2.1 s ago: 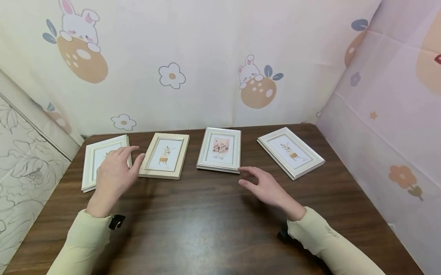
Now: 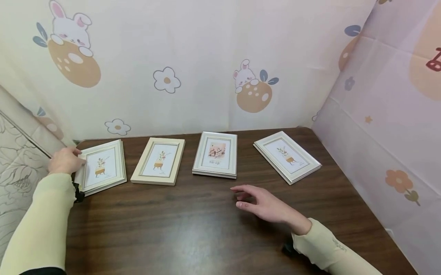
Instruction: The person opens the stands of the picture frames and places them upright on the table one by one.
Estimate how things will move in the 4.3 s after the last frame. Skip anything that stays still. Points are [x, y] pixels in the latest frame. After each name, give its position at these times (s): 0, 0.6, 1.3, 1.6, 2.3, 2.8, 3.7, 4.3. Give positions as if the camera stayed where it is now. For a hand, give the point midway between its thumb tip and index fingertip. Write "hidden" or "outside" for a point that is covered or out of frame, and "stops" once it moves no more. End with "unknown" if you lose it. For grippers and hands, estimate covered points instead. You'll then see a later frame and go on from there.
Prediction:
white picture frame with plant print: [101, 166] [101, 166] [98, 167] [95, 166] [93, 163] [89, 163] [96, 152] [126, 156]
left hand: [84, 157] [81, 155] [76, 153] [71, 150] [70, 140] [61, 139] [55, 128] [87, 127]
right hand: [241, 196] [241, 196] [248, 188] [251, 186] [263, 176] [268, 170] [268, 171] [259, 179]

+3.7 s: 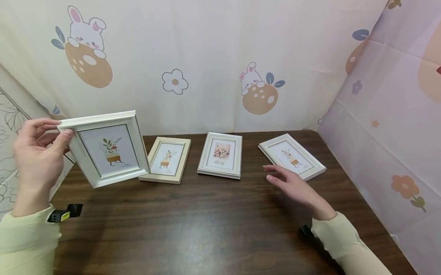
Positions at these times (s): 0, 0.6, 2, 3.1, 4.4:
white picture frame with plant print: [109, 150] [137, 153] [187, 175] [184, 199] [195, 201]
left hand: [70, 125] [100, 126] [161, 144] [170, 146] [183, 146]
right hand: [272, 172] [263, 180] [245, 199] [238, 200] [214, 204]

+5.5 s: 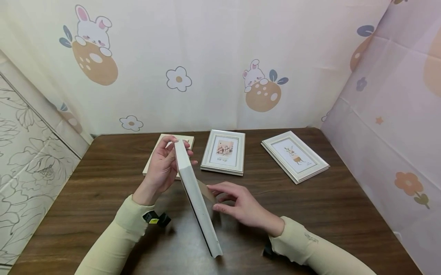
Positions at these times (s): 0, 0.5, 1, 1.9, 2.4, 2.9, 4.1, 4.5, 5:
white picture frame with plant print: [196, 196] [193, 197] [192, 197] [195, 194] [185, 183] [165, 170] [126, 141] [115, 135] [112, 136]
left hand: [183, 144] [181, 144] [180, 145] [180, 145] [165, 139] [137, 133] [91, 122] [81, 118] [80, 119]
right hand: [216, 198] [220, 198] [223, 195] [224, 191] [231, 190] [243, 189] [269, 173] [269, 175] [267, 179]

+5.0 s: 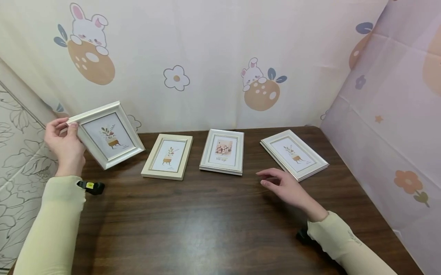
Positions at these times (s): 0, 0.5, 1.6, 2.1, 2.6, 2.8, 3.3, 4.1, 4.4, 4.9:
left hand: [76, 120] [80, 123] [75, 127] [97, 127] [123, 135] [134, 138] [148, 134] [167, 133] [170, 135] [171, 137]
right hand: [266, 178] [267, 180] [271, 173] [273, 173] [271, 176] [269, 178] [262, 186] [261, 188] [262, 185] [263, 185]

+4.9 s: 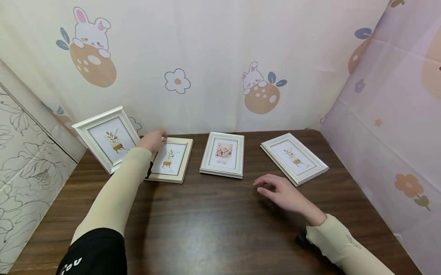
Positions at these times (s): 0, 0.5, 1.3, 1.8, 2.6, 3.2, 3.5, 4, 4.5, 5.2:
cream picture frame with plant print: [169, 159] [170, 160] [168, 159] [167, 159] [164, 160] [166, 162] [168, 163] [173, 161] [178, 162] [183, 167]
left hand: [171, 139] [171, 141] [170, 135] [166, 134] [157, 133] [155, 138] [153, 137] [154, 136] [159, 137] [162, 135]
right hand: [263, 188] [263, 187] [265, 185] [267, 183] [270, 179] [275, 173] [279, 169] [285, 165] [276, 174] [262, 190]

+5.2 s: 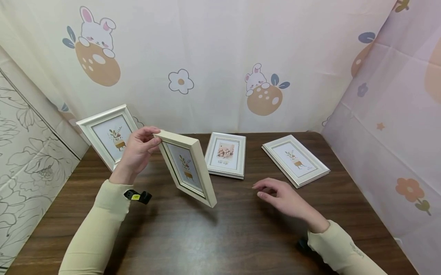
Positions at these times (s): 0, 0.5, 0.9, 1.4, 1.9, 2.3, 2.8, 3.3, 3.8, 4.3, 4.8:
cream picture frame with plant print: [186, 167] [192, 170] [195, 175] [199, 184] [202, 187] [204, 191] [204, 193] [206, 193] [203, 194] stops
left hand: [165, 135] [169, 138] [172, 141] [178, 146] [181, 147] [184, 149] stops
right hand: [263, 191] [257, 199] [253, 200] [249, 191] [239, 185] [231, 186] [223, 188] [221, 192] [226, 190] [230, 190] [232, 187]

